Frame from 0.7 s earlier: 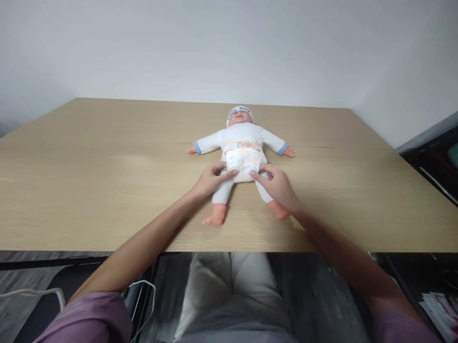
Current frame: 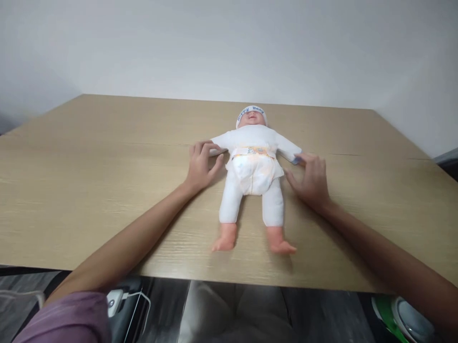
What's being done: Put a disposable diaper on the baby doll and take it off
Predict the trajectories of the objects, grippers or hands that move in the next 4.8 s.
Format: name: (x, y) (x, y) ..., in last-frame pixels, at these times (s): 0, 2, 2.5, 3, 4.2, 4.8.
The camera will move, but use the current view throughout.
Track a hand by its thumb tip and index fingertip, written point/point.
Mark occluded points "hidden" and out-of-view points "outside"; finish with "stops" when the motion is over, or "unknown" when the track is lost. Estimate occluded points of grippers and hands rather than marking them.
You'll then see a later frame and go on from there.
baby doll in white outfit: (253, 152) outside outside outside stops
black smartphone: hidden outside hidden hidden (132, 315) (146, 333)
right hand: (285, 171)/(293, 157) (209, 338)/(202, 333) outside/(194, 342) (155, 334)/(167, 324) outside/(150, 297) (144, 314)/(159, 299)

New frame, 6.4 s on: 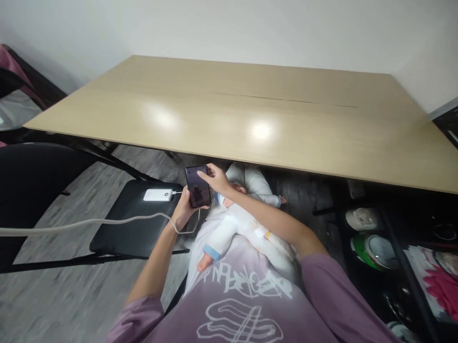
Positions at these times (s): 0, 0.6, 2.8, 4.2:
baby doll in white outfit: (249, 226) (249, 226) (249, 226) (258, 218)
white disposable diaper: (274, 242) (274, 242) (274, 242) (280, 232)
black smartphone: (198, 186) (194, 185) (154, 222) (152, 217)
left hand: (193, 190)/(197, 182) (187, 188)/(191, 182) (156, 215)/(158, 212) unknown
right hand: (197, 171)/(201, 172) (197, 184)/(196, 168) (204, 184)/(202, 180) (280, 211)/(277, 215)

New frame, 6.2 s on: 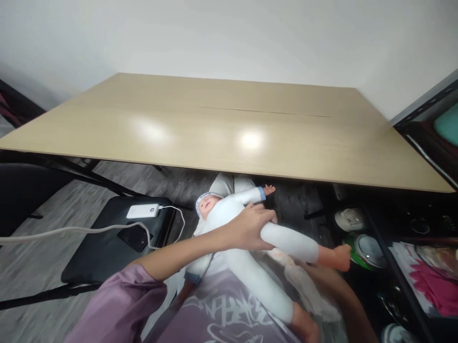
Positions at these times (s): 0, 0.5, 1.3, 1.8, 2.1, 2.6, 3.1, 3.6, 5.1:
baby doll in white outfit: (230, 221) (227, 230) (230, 229) (230, 253) (256, 219) (254, 175) (251, 138) (248, 109) (248, 100)
white disposable diaper: hidden (251, 191) (246, 186) (246, 186) hidden hidden hidden hidden (251, 211)
left hand: (274, 247)/(275, 228) (265, 267)/(270, 246) (263, 275)/(272, 254) (204, 252)/(188, 231) (219, 207)/(212, 182) (223, 162)/(214, 151) (227, 131)/(216, 130) (227, 107)/(216, 105) (243, 200)/(237, 208)

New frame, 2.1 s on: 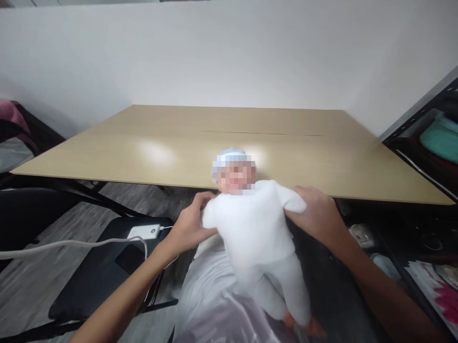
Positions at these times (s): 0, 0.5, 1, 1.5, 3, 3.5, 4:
baby doll in white outfit: (256, 236) (253, 191) (249, 156) (245, 131) (245, 123) stops
white disposable diaper: hidden hidden hidden hidden (252, 227) (266, 245) (246, 204)
left hand: (220, 224)/(214, 199) (223, 180)/(215, 170) (227, 151)/(217, 150) (226, 130)/(216, 128) (244, 217)/(239, 225) (264, 229)/(262, 221) (243, 196)/(242, 195)
right hand: (283, 202)/(286, 203) (285, 181)/(290, 181) (273, 154)/(280, 156) (264, 131)/(271, 131) (264, 219)/(264, 224) (271, 233)/(271, 220) (254, 200)/(259, 198)

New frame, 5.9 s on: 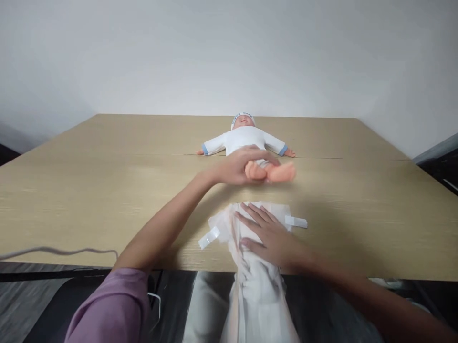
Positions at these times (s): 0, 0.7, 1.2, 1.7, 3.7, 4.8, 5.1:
baby doll in white outfit: (245, 146) (243, 144) (241, 148) (242, 150) (246, 162) stops
white disposable diaper: (256, 262) (242, 191) (241, 198) (241, 198) (244, 177) (248, 185) (250, 187)
left hand: (268, 182)/(277, 170) (262, 142)/(261, 126) (251, 189)/(258, 169) (216, 199)/(230, 188) (227, 161)/(229, 159) (267, 175)/(263, 165) (269, 175)/(265, 165)
right hand: (241, 241)/(234, 214) (238, 166)/(235, 162) (260, 184)/(258, 160) (278, 191)/(263, 191) unknown

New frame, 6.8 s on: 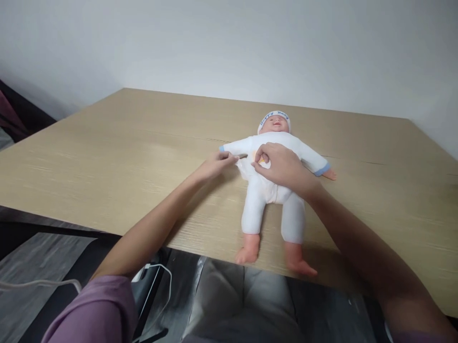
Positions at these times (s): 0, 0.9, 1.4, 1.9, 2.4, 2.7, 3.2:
white disposable diaper: (269, 181) (271, 179) (278, 176) stops
left hand: (242, 159)/(229, 168) (254, 149)/(250, 149) (273, 204)/(260, 200) (275, 196)/(260, 199) (272, 196)/(268, 196) (273, 196)/(268, 195) (271, 194)/(259, 186)
right hand: (256, 163)/(258, 162) (277, 152)/(270, 144) (287, 201)/(292, 206) (283, 202)/(283, 198) (285, 204)/(283, 198) (286, 205)/(284, 197) (292, 197)/(290, 195)

